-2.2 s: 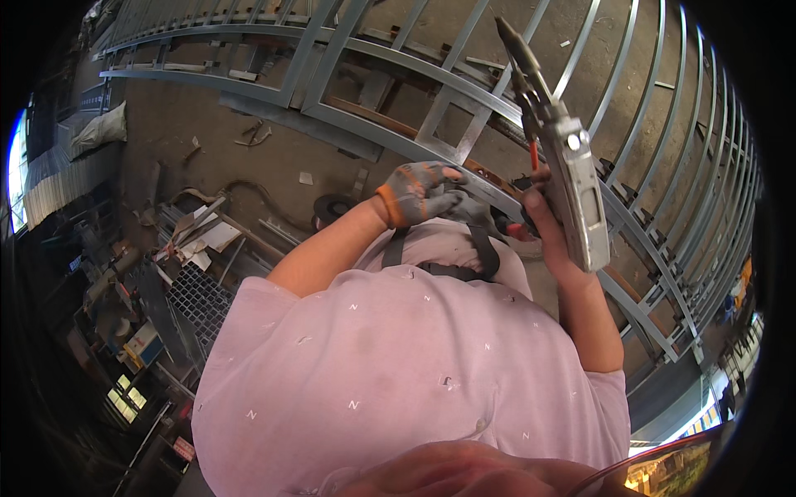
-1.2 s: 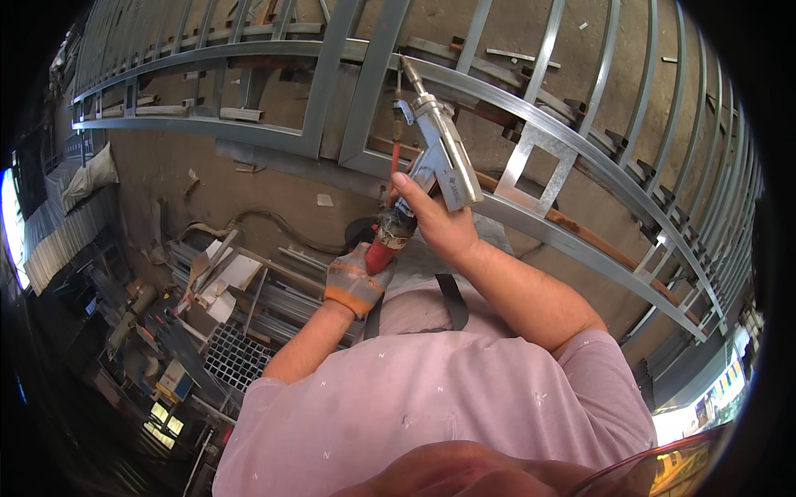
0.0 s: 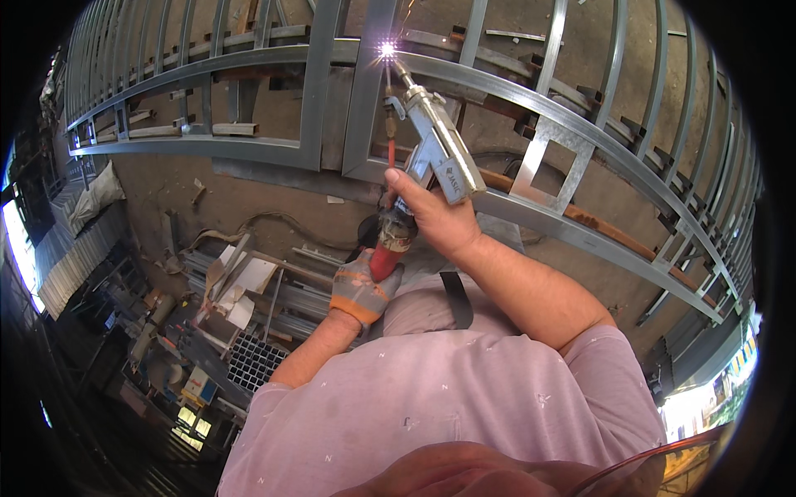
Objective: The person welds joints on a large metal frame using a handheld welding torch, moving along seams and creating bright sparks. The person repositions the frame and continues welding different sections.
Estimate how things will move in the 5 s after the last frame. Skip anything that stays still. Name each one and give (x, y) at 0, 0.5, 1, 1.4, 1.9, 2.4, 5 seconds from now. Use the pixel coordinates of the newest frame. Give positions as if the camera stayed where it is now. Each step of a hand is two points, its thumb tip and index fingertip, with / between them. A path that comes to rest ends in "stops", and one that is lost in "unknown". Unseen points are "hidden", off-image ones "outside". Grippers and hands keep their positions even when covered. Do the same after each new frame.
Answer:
silver handheld welding torch with red-wrapped cable: (438, 147) (440, 148) (440, 151) (440, 156) (439, 156) (444, 153) (725, 344)
left hand: (400, 270)/(385, 261) (405, 274)/(389, 265) (407, 278)/(391, 265) (405, 280)/(394, 269) (406, 281)/(392, 271) (423, 280)/(402, 270) (358, 134)/(369, 123)
right hand: (388, 177)/(397, 171) (388, 179)/(399, 169) (391, 179)/(398, 190) (389, 189)/(402, 179) (390, 193)/(402, 184) (399, 199)/(406, 187) (713, 347)/(705, 318)

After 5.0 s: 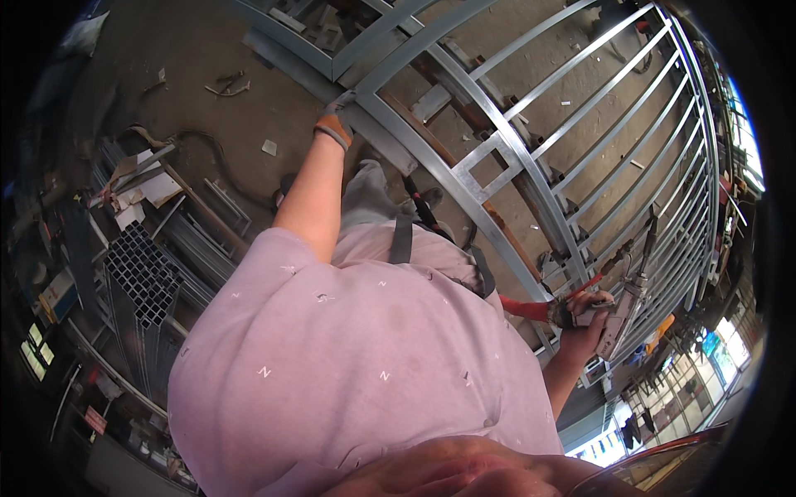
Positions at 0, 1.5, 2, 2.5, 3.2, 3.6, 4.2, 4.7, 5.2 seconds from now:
silver handheld welding torch with red-wrapped cable: (616, 313) (547, 313) (401, 317) (319, 277) (264, 145) (278, 133) (278, 119) (277, 113) (279, 112)
left hand: (349, 89)/(359, 87) (347, 101)/(317, 108) (426, 76)/(441, 76) (421, 73)/(437, 74) (416, 112)/(423, 113) (419, 108)/(428, 114) stops
right hand: (605, 312)/(594, 296) (536, 310)/(526, 282) (392, 288)/(397, 272) (308, 238)/(322, 241) (257, 126)/(263, 140) (272, 113)/(273, 125) (274, 100)/(278, 114) stops

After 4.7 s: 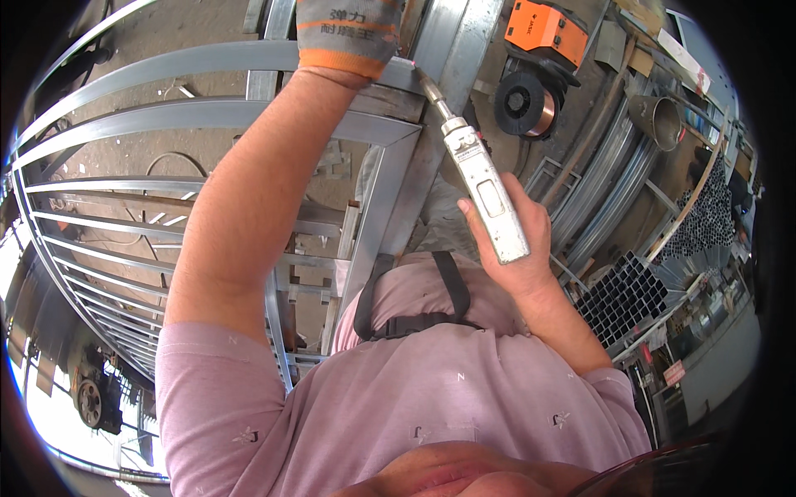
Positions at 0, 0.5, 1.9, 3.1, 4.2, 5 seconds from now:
silver handheld welding torch with red-wrapped cable: (485, 190) (486, 189) (491, 194) (493, 204) (504, 212) (505, 217)
left hand: outside (380, 1)/outside (354, 187)/(349, 166) (464, 299)/(465, 205) (466, 298)/(472, 219) (466, 301)/(477, 224)
right hand: (467, 206)/(485, 192) (469, 203)/(486, 194) (476, 208)/(491, 199) (478, 220)/(488, 202) (486, 229)/(492, 208) (488, 235)/(495, 217)

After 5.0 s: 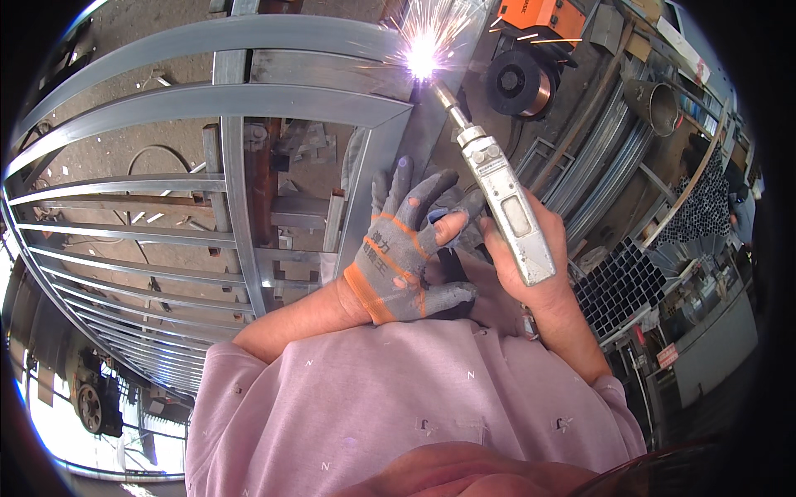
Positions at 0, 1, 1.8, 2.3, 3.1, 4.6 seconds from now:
silver handheld welding torch with red-wrapped cable: (507, 206) (508, 212) (660, 225) hidden hidden outside
left hand: (465, 297)/(478, 216) (464, 298)/(479, 220) (456, 242)/(441, 185) (584, 220)/(573, 162) (508, 205)/(471, 167) unknown
right hand: (489, 225)/(496, 206) (491, 230)/(501, 213) (602, 223)/(618, 200) unknown

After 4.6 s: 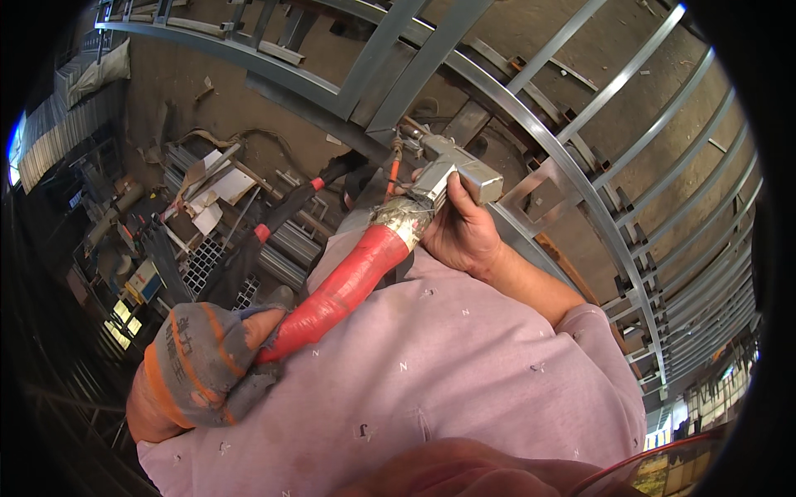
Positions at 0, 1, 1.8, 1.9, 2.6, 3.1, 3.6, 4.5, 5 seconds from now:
silver handheld welding torch with red-wrapped cable: (450, 174) (444, 168) (439, 163) (439, 163) (439, 173) (426, 185) (638, 245) (666, 369) (610, 291)
left hand: (263, 375)/(275, 318) (253, 375)/(258, 316) (258, 379)/(252, 320) (260, 379)/(254, 320) (268, 379)/(258, 322) (264, 372)/(250, 322) (379, 291)/(399, 258) (468, 214)/(496, 193) (475, 199)/(510, 182)
right hand: (458, 170)/(415, 170) (465, 171)/(417, 167) (474, 169)/(424, 168) (475, 170)/(425, 169) (476, 175)/(422, 175) (459, 186)/(407, 182) (604, 300)/(588, 198) (642, 374)/(645, 362) (591, 312)/(599, 296)

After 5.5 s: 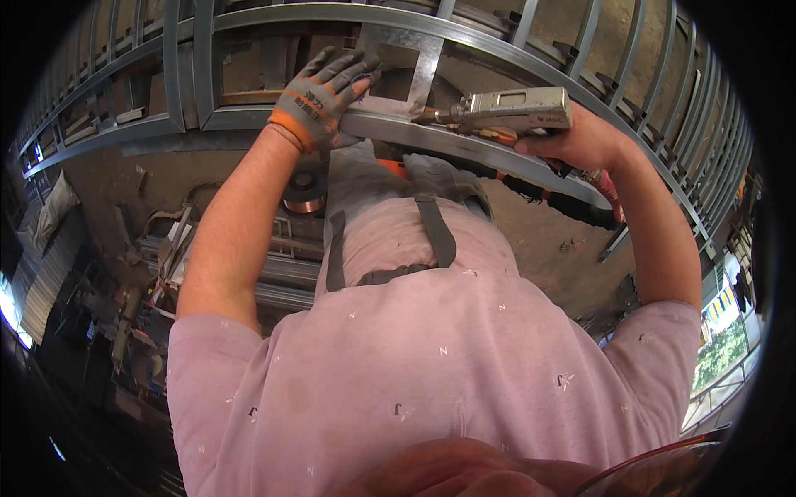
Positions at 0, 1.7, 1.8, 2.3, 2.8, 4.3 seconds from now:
right hand: (519, 148)/(510, 122) (516, 144)/(504, 116) (517, 146)/(506, 116) (522, 149)/(510, 117) (526, 151)/(513, 116) (534, 153)/(523, 115)

